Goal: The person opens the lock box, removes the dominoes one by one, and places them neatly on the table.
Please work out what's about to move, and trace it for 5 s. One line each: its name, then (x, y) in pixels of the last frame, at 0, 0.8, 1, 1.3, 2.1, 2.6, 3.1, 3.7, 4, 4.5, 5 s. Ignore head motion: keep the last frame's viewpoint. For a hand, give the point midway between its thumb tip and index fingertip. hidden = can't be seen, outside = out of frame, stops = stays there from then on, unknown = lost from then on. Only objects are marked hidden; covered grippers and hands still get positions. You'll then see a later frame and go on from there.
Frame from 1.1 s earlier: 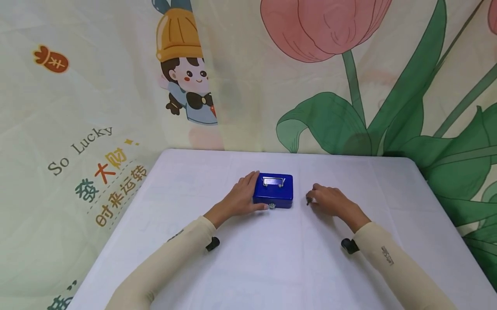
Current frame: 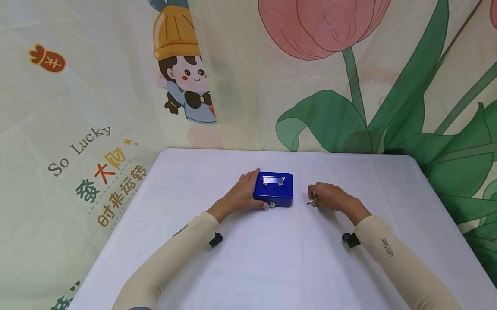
small silver keys on a ring: (312, 200) (312, 198) (310, 200) (311, 201) (305, 203) (299, 214) (298, 218) (291, 219) (287, 219) (279, 215) (276, 217)
right hand: (297, 202) (298, 199) (296, 200) (292, 203) (287, 206) (286, 214) (286, 219) (279, 219) (274, 217) (267, 209) (264, 212)

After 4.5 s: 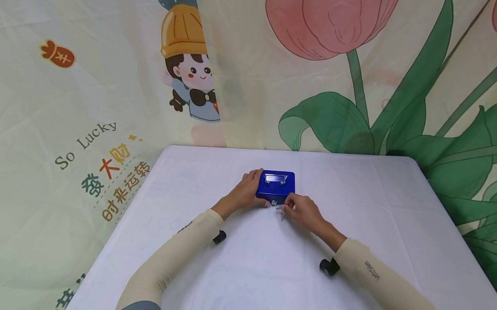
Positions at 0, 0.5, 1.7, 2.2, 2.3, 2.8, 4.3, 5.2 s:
small silver keys on a ring: (281, 211) (279, 214) (277, 212) (276, 210) (276, 209) (275, 208) stops
right hand: (270, 206) (267, 209) (268, 215) (267, 211) (267, 210) (266, 209) (259, 209) (256, 205)

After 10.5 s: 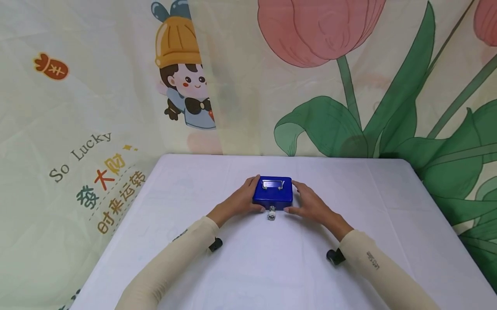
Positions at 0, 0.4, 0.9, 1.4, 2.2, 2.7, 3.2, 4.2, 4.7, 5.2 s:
left hand: (250, 190) (249, 190) (249, 189) (249, 188) (249, 186) (248, 184) (244, 180) (244, 174) stops
right hand: (275, 193) (275, 192) (275, 192) (275, 191) (278, 188) (278, 186) (278, 183) (278, 178) (277, 175) (278, 173)

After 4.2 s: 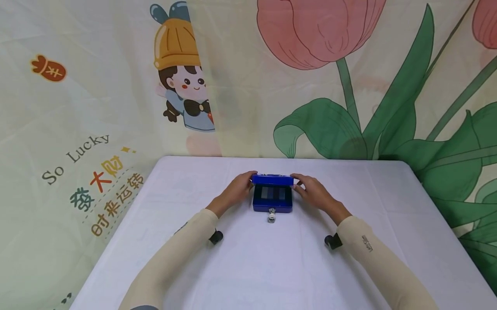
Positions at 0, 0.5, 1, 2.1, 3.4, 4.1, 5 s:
blue metal lock box: (273, 192) (273, 191) (273, 187) (273, 185) (273, 183) stops
left hand: (243, 177) (243, 175) (244, 174) (244, 174) (245, 187) (251, 195) (251, 195)
right hand: (277, 180) (276, 177) (277, 175) (277, 173) (266, 181) (253, 192) (250, 194)

